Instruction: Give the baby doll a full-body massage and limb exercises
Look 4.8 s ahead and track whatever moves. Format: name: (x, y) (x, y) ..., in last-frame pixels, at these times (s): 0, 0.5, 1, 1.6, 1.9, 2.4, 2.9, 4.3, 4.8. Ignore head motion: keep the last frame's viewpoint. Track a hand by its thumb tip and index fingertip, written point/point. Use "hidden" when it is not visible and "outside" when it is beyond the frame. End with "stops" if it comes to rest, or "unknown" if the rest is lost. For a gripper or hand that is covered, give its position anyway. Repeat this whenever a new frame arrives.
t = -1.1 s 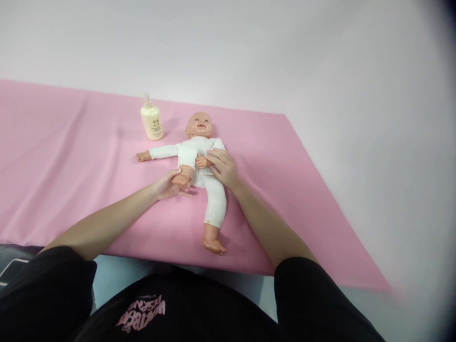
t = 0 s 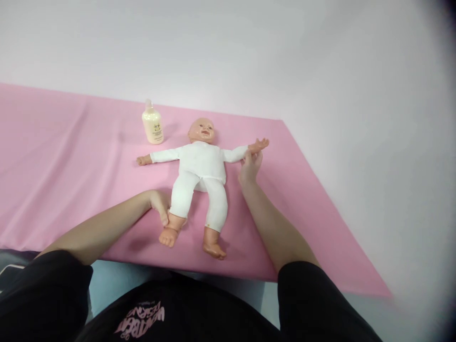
left hand: (163, 224)/(175, 218) (168, 184)/(180, 197) (183, 173)/(187, 188) (166, 223)/(177, 217) (161, 214)/(173, 215) (176, 170)/(182, 185) (181, 170)/(189, 184) (154, 220)/(171, 217) (169, 171)/(178, 186)
right hand: (247, 150)/(258, 140) (233, 153)/(243, 140) (210, 166)/(208, 157) (253, 153)/(257, 147) (250, 153)/(258, 146) (224, 158)/(231, 143) (210, 166)/(208, 156) (248, 152)/(258, 147) (222, 157)/(233, 143)

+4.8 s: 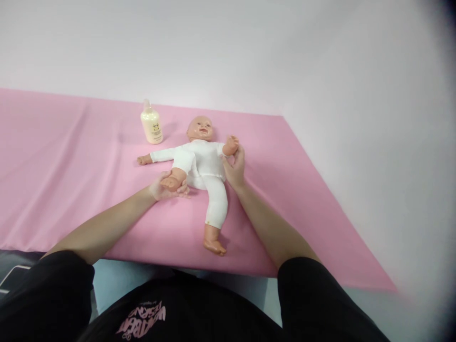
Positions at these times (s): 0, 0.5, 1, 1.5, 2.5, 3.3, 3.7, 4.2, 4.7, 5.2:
left hand: (169, 170)/(178, 185) (182, 170)/(190, 183) (156, 213)/(171, 208) (160, 226)/(176, 223) (161, 226)/(177, 222) (161, 225)/(178, 224) (159, 221)/(176, 221) (161, 215)/(176, 220) (158, 197)/(173, 205) (177, 164)/(182, 181)
right hand: (221, 155)/(232, 141) (208, 164)/(206, 155) (239, 149)/(251, 136) (253, 151)/(259, 146) unknown

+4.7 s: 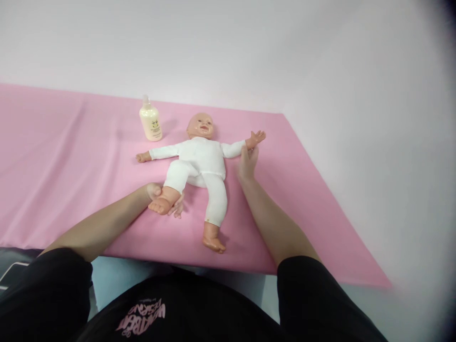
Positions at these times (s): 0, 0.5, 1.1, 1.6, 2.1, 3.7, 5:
left hand: (157, 195)/(172, 203) (176, 162)/(181, 178) (178, 168)/(187, 182) (162, 221)/(177, 216) unknown

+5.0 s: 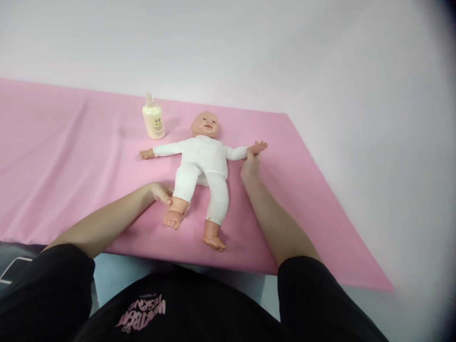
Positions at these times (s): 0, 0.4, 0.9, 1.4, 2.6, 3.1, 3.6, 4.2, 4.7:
left hand: (168, 205)/(178, 204) (175, 165)/(183, 183) (177, 172)/(186, 188) (167, 217)/(179, 215) (183, 163)/(190, 181) (168, 211)/(182, 202) (164, 210)/(178, 217) (184, 166)/(195, 178) (172, 215)/(183, 213)
right hand: (249, 147)/(256, 139) (229, 150)/(238, 134) (217, 157)/(217, 147) (254, 146)/(258, 138) (217, 158)/(214, 148) (252, 145)/(263, 138) (244, 144)/(256, 133) (215, 161)/(208, 153) (242, 146)/(253, 136)

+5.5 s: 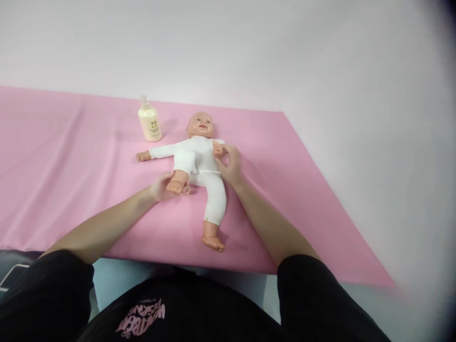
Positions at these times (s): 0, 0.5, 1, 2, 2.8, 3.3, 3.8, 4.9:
left hand: (173, 170)/(185, 185) (177, 176)/(189, 189) (173, 199)/(181, 201) (177, 166)/(187, 179) (168, 192)/(178, 197) (176, 169)/(182, 185) (167, 211)/(180, 211) (175, 164)/(183, 179)
right hand: (215, 157)/(219, 146) (212, 159)/(211, 150) (248, 147)/(259, 140) (210, 163)/(204, 155) (244, 145)/(256, 134) (211, 162)/(209, 152) (222, 151)/(229, 141) (209, 162)/(206, 153)

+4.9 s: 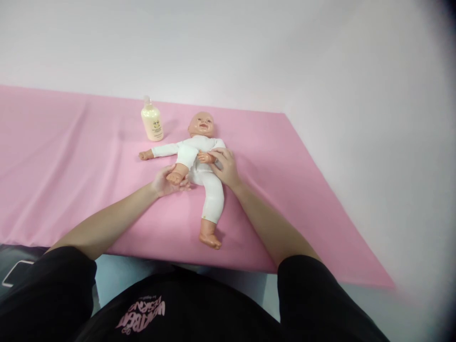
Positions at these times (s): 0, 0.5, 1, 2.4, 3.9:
right hand: (210, 162)/(207, 153) (230, 148)/(237, 137) (245, 146)/(252, 138) (241, 146)/(251, 137) (240, 146)/(253, 134)

